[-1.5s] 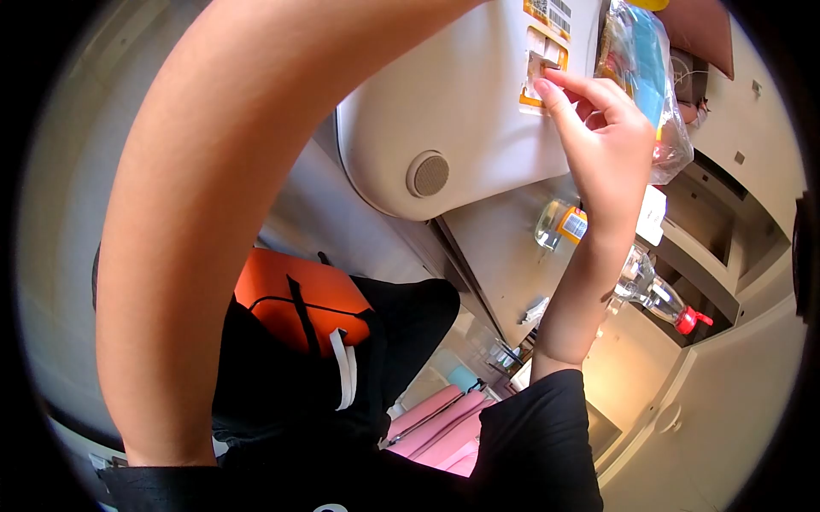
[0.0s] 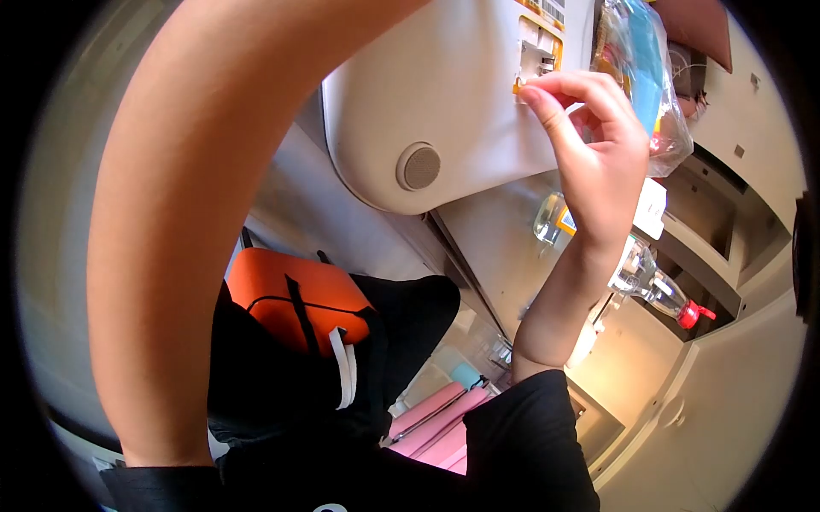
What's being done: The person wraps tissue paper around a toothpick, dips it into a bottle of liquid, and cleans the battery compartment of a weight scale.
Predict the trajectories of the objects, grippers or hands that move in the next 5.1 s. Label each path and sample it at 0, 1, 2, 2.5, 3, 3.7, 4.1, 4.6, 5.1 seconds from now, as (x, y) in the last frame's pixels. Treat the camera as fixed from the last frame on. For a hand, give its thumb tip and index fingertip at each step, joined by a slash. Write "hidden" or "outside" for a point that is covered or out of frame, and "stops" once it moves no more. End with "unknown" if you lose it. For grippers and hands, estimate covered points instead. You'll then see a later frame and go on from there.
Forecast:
tissue-wrapped toothpick: (519, 83) (518, 83) (519, 81) (516, 80) (520, 82) (520, 82) (542, 96) stops
right hand: (530, 95)/(534, 86) (534, 96)/(535, 87) (519, 94)/(515, 81) (520, 91)/(521, 81) (525, 94)/(524, 87) (527, 98)/(529, 89) (550, 103)/(545, 95) (523, 134)/(541, 103) (550, 110)/(557, 102)

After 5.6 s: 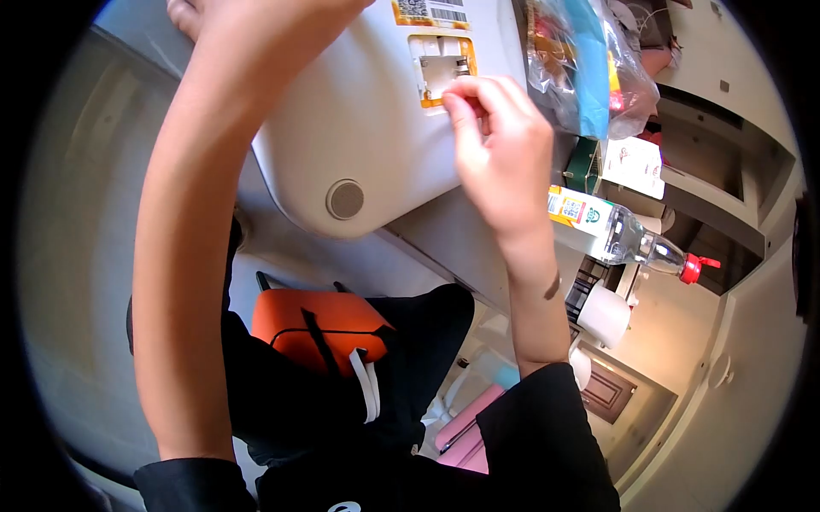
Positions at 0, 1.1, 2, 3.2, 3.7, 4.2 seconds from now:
tissue-wrapped toothpick: (445, 95) (469, 93) (510, 115) (484, 103) (461, 96) (481, 94)
right hand: (457, 94)/(463, 89) (472, 98)/(476, 93) (517, 119)/(517, 110) (492, 116)/(496, 106) (468, 99)/(504, 71) (480, 97)/(515, 62)

